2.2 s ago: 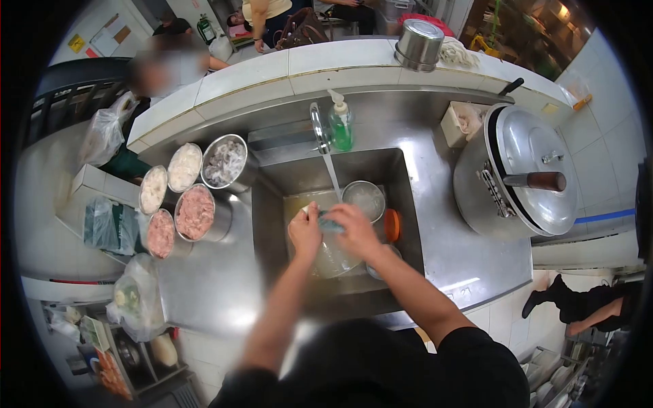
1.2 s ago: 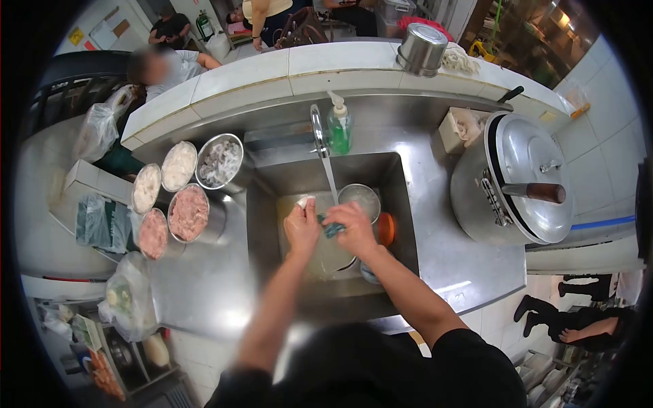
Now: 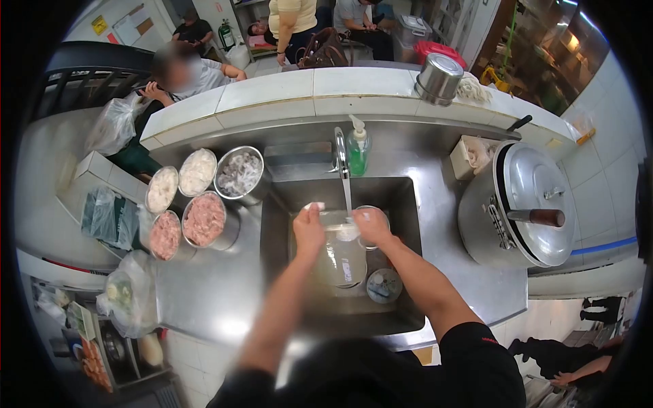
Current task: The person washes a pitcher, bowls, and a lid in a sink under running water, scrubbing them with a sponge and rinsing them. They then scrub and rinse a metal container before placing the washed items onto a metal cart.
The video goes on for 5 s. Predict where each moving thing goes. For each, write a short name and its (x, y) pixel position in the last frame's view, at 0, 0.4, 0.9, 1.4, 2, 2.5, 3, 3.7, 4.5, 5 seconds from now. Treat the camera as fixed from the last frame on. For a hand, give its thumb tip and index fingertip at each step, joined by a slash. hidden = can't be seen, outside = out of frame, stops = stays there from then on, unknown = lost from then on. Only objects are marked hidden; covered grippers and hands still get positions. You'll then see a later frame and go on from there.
translucent plastic pitcher: (344, 257) (346, 256) (341, 248) (337, 223) (351, 242) (353, 237) (349, 231) (346, 239) (417, 230) (397, 65)
blue-green sponge: (352, 226) (344, 231) (334, 236) (325, 242) (336, 247) (345, 251) (384, 286) stops
left hand: (314, 201)/(321, 205) (327, 202)/(326, 206) (314, 196)/(322, 201) (315, 225)/(300, 224) (330, 253)/(317, 234) (335, 242)/(332, 233) (337, 235)/(329, 230) (277, 267)/(261, 255) (279, 273)/(273, 274) (280, 277)/(278, 270)
right hand: (348, 212)/(352, 220) (343, 201)/(348, 211) (346, 207)/(352, 217) (332, 248)/(333, 237) (322, 243)/(323, 241) (344, 256)/(339, 247) (357, 256)/(356, 247) (343, 235)/(350, 233) (435, 222)/(419, 215) (391, 53)/(411, 64)

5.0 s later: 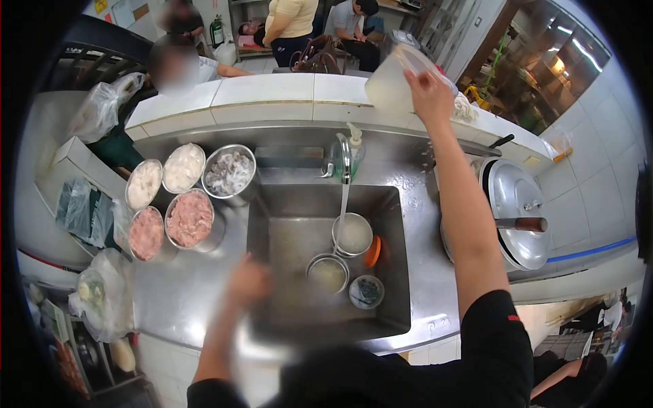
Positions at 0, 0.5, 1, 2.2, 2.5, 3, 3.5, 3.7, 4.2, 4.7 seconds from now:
translucent plastic pitcher: (400, 80) (383, 77) stops
orange round lid: (373, 251) (373, 251) (359, 265) (318, 253) (327, 245) (360, 248) (413, 205) (429, 122) (380, 54) (375, 54)
right hand: (404, 69)/(419, 81) (388, 198)/(395, 200) (368, 257)/(372, 256) (333, 236)/(333, 227) (333, 232)/(331, 226) (374, 251)/(371, 247) (425, 218)/(422, 212) (442, 142)/(441, 128) (393, 64)/(386, 48) (378, 56)/(376, 45)

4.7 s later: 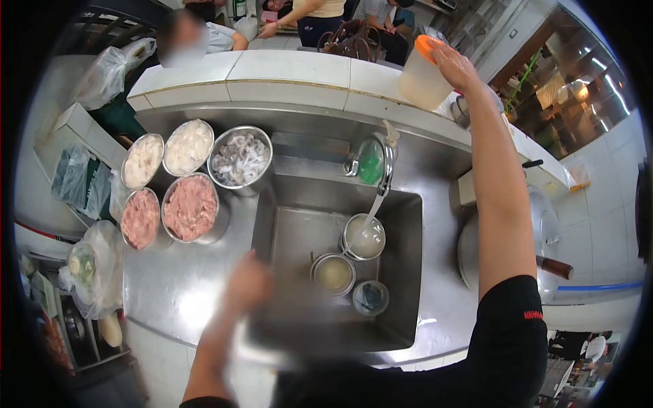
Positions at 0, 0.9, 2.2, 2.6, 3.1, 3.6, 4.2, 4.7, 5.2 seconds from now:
translucent plastic pitcher: (423, 78) (427, 87) (416, 394) outside outside outside hidden hidden hidden
orange round lid: (430, 50) (446, 65) outside outside outside outside outside hidden hidden
left hand: (266, 281)/(266, 275) (265, 279)/(263, 273) (409, 360)/(411, 358) outside outside outside outside outside/(343, 403) (333, 400)/(332, 392)
right hand: (431, 53)/(428, 40) (424, 73)/(437, 48) outside outside outside outside outside outside outside

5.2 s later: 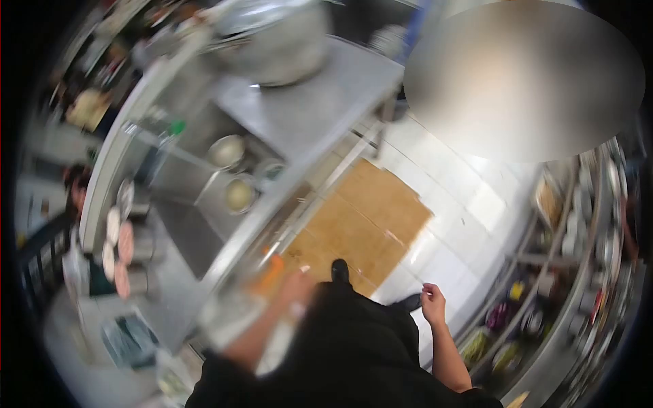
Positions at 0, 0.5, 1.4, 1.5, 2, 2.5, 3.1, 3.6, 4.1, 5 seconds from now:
blue-green sponge: (270, 173) (270, 173) (253, 171) (245, 168) (195, 178) (185, 174) (173, 167) (195, 160) (196, 178) (189, 150)
small steel bowl: (240, 194) (240, 194) (239, 194) (244, 196) (225, 191) (201, 174) (200, 175) (213, 177) (211, 175) (216, 184)
left hand: (310, 277)/(306, 270) (214, 259)/(216, 253) (239, 201)/(236, 194) (242, 204)/(242, 202) (201, 183)/(210, 183) (170, 173)/(186, 173) (179, 180)/(186, 173) (186, 166)/(196, 172) (186, 171)/(193, 173) (201, 191)/(204, 191)
right hand: (423, 289)/(425, 282) (241, 168)/(242, 165) (252, 169)/(257, 164) (245, 162)/(250, 158) (200, 178)/(196, 168) (187, 163)/(191, 162) (180, 173)/(175, 167) (189, 168)/(199, 160) (200, 177)/(194, 175) (189, 158)/(191, 149)

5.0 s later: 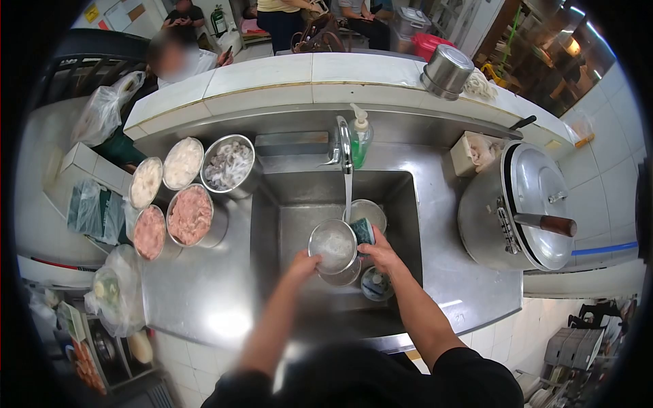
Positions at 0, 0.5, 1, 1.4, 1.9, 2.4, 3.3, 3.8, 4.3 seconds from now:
blue-green sponge: (362, 233) (367, 212) (330, 235) (345, 252) (360, 269) (373, 283) hidden hidden (343, 255)
small steel bowl: (333, 246) (324, 264) (336, 245) (340, 248) (430, 263) (484, 297) stops
larger steel bowl: (367, 215) (367, 215) (367, 215) (367, 215) (367, 215) (367, 221) (342, 247) (334, 250) (336, 253)
left hand: (321, 251)/(321, 250) (309, 263)/(308, 258) (327, 254)/(326, 245) (328, 254)/(333, 240) (426, 276)/(452, 273) (379, 253)/(382, 237) (326, 227)/(331, 235) (301, 234)/(309, 236) (326, 260)/(321, 248)
right hand: (358, 244)/(360, 223) (369, 226)/(373, 204) (334, 248)/(334, 227) (347, 272)/(340, 266) (374, 302)/(373, 291) (379, 284)/(383, 275) (345, 217)/(345, 205) (352, 219)/(345, 222) (349, 259)/(345, 251)

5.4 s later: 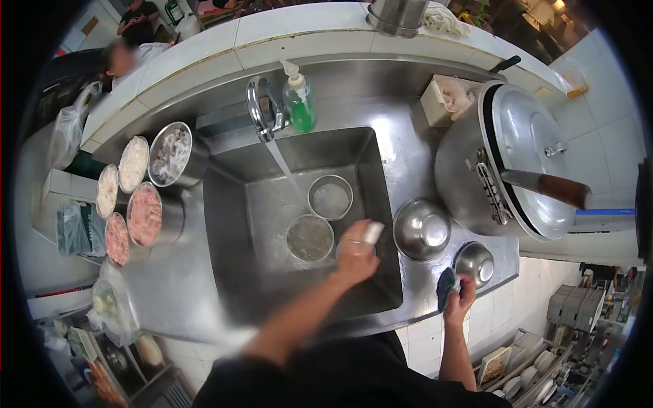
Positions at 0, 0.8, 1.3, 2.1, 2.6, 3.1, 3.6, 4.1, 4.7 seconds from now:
blue-green sponge: (447, 288) (361, 251) hidden hidden (276, 208) (304, 212) (281, 209) (291, 214) hidden
cylindrical steel container: (331, 197) (326, 192) (300, 233) (291, 216) (277, 202) (291, 210) (282, 205) (291, 211) (220, 249)
left hand: (374, 251)/(377, 223) (327, 179)/(322, 186) (279, 200)/(288, 209) (259, 190)/(268, 196) (251, 197)/(259, 200) (282, 207)/(275, 204) (251, 189)/(276, 197) (275, 204)/(252, 193) (216, 286)/(174, 276)
right hand: (453, 287)/(456, 276) (362, 245)/(362, 234) (290, 203)/(293, 197) (300, 181)/(297, 180) (277, 224)/(273, 201) (303, 185)/(303, 195) (280, 235)/(274, 219) (302, 234)/(292, 222) (233, 213)/(235, 215)

